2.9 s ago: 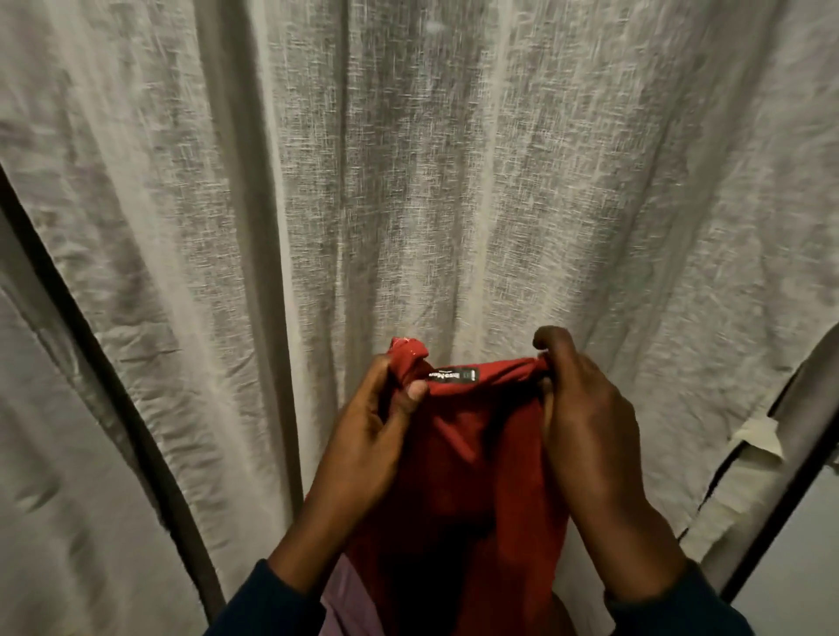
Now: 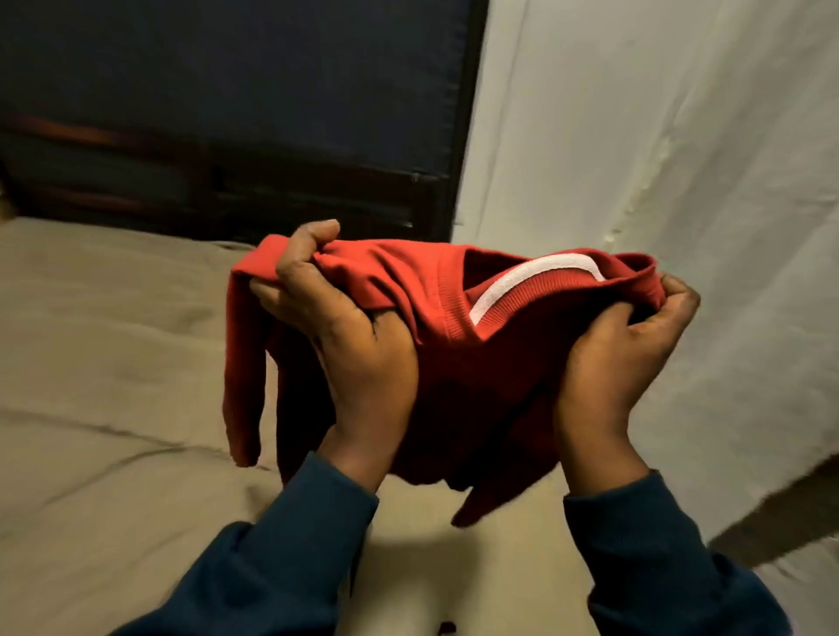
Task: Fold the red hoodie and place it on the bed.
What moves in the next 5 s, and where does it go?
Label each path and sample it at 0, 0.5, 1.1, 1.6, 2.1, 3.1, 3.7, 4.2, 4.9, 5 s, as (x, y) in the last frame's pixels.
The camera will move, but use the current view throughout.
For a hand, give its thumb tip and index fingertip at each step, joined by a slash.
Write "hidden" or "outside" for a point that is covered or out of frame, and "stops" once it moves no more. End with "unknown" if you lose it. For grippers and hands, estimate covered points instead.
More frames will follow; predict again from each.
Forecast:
red two-tone sweatshirt: (459, 374) (253, 476) (63, 571) outside outside outside outside outside outside outside

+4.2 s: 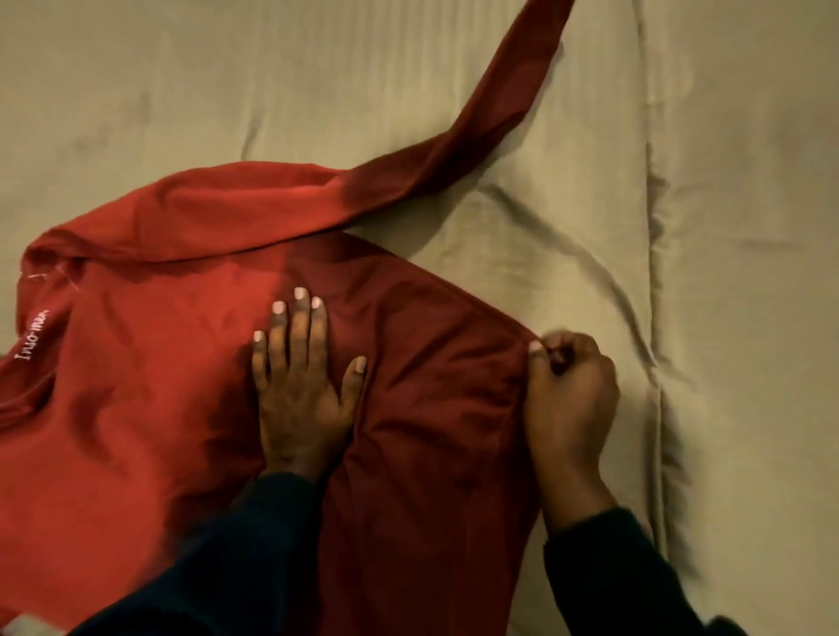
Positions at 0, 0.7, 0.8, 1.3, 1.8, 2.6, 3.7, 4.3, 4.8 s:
red two-tone sweatshirt: (243, 407) (280, 440) (288, 441) (288, 448) (268, 455) (216, 505) (200, 343) (216, 455) (263, 430)
left hand: (355, 352)/(311, 301) (467, 457)/(420, 390) (477, 518)/(435, 447) outside outside outside outside outside (183, 320)/(203, 276)
right hand: (537, 349)/(542, 343) (598, 445)/(593, 465) (527, 521)/(527, 520) outside outside outside (35, 262)/(77, 315) (116, 266)/(97, 244) (239, 298)/(265, 259)

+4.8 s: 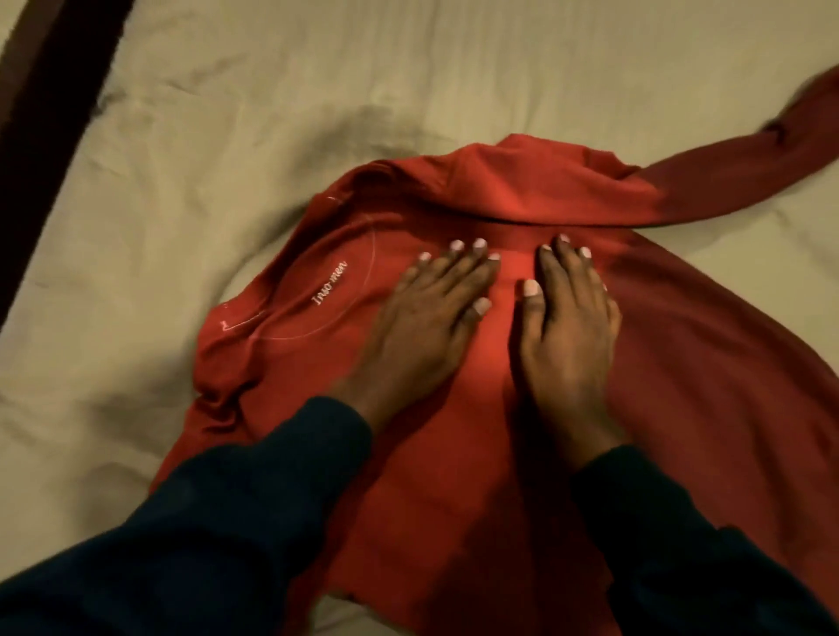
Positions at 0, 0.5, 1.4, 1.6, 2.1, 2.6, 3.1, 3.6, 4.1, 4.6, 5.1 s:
red two-tone sweatshirt: (505, 420) (513, 395) (566, 442) (547, 418) (546, 445) (558, 510) (482, 456) (524, 480) (545, 436) (517, 470) (506, 455)
left hand: (481, 301)/(488, 258) (510, 200)/(467, 196) (634, 287)/(610, 230) (660, 273)/(677, 234) (585, 236)/(591, 212) (607, 450)/(613, 397) (636, 441)/(642, 377) (550, 405)/(555, 344) (530, 399)/(532, 345) (485, 367)/(484, 331) (360, 172)/(368, 206)
right hand: (536, 285)/(546, 248) (645, 303)/(663, 257) (801, 389)/(821, 345) (838, 389)/outside outside (774, 547)/(777, 489) (752, 511)/(799, 476) (705, 257)/(668, 258) unknown

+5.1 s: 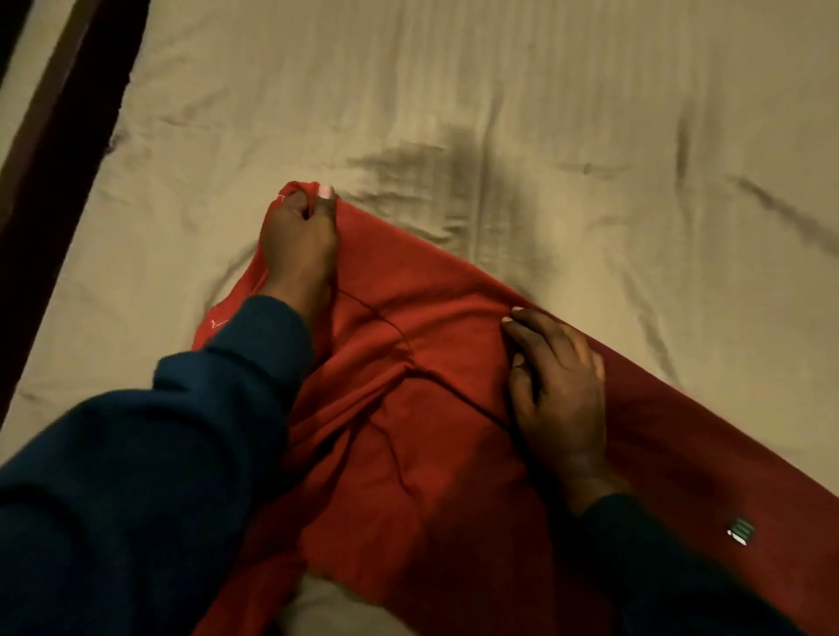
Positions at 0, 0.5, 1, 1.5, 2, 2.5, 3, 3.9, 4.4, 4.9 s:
red two-tone sweatshirt: (478, 446) (467, 438) (466, 445) (487, 471) (471, 465) (418, 500) (332, 585) (467, 488) (477, 467) (478, 464)
left hand: (325, 183)/(333, 213) (329, 185)/(330, 173) (469, 286)/(447, 231) (509, 330)/(500, 275) (303, 471)/(288, 408) (123, 579)/(120, 561) outside (400, 539)/(387, 482) (393, 488)/(404, 451) (406, 489)/(403, 433)
right hand: (517, 364)/(505, 323) (478, 343)/(480, 305) (492, 350)/(522, 297) (753, 505)/(800, 462) (632, 529)/(655, 480) (166, 578)/(150, 520) outside (635, 568)/(660, 572) (718, 511)/(676, 492) (738, 601)/(731, 588)

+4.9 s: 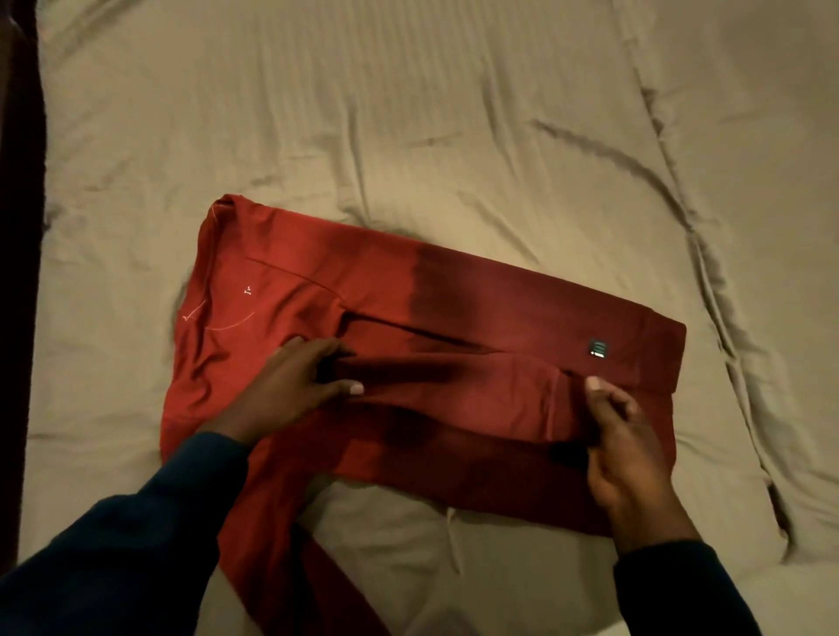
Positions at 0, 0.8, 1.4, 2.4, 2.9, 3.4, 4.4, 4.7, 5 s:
red two-tone sweatshirt: (413, 367) (406, 368) (414, 365) (397, 379) (389, 364) (388, 363) (404, 358) (401, 354) (407, 360)
left hand: (360, 386)/(352, 362) (342, 284)/(333, 279) (360, 340)/(361, 334) (328, 354)/(355, 340) (303, 359)/(324, 340) (328, 372)/(366, 368) unknown
right hand: (588, 383)/(586, 380) (633, 398)/(626, 385) (463, 334)/(457, 320) (362, 343)/(355, 346) (361, 323)/(353, 336) (414, 391)/(417, 384) (587, 341)/(579, 342) (585, 327)/(581, 324) (570, 326)/(575, 324)

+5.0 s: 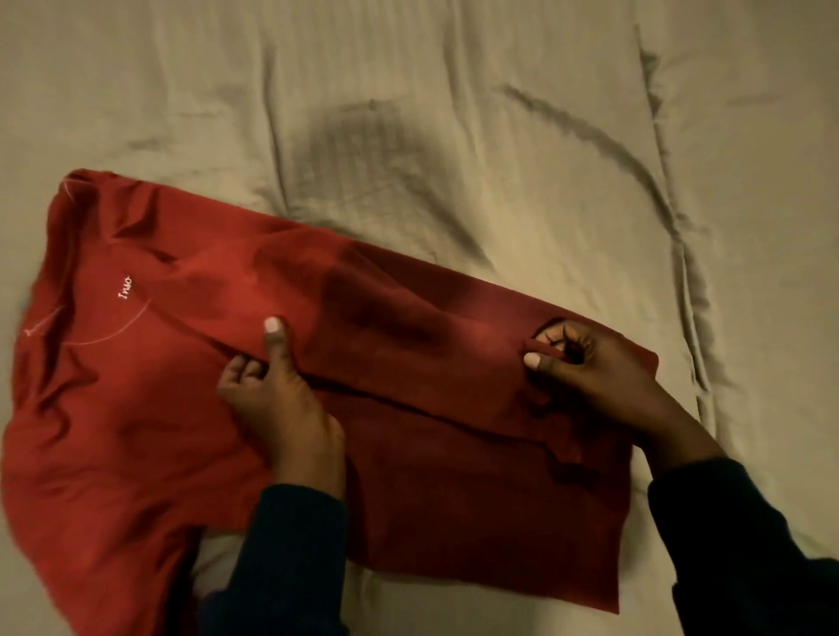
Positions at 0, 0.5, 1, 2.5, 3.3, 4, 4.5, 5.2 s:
red two-tone sweatshirt: (328, 387) (329, 390) (323, 383) (318, 396) (373, 338) (407, 332) (393, 333) (315, 342)
left hand: (268, 316)/(246, 344) (378, 306)/(384, 281) (371, 260)/(379, 235) (179, 504)/(188, 533) (330, 318)/(277, 303) (388, 351)/(351, 307) (392, 350)/(355, 306) (147, 426)/(137, 408)
right hand: (524, 357)/(531, 353) (560, 371)/(569, 374) (598, 357)/(611, 360) (498, 552)/(496, 550) (549, 379)/(545, 368) (566, 399)/(621, 372) (558, 393)/(610, 365) (247, 456)/(280, 441)

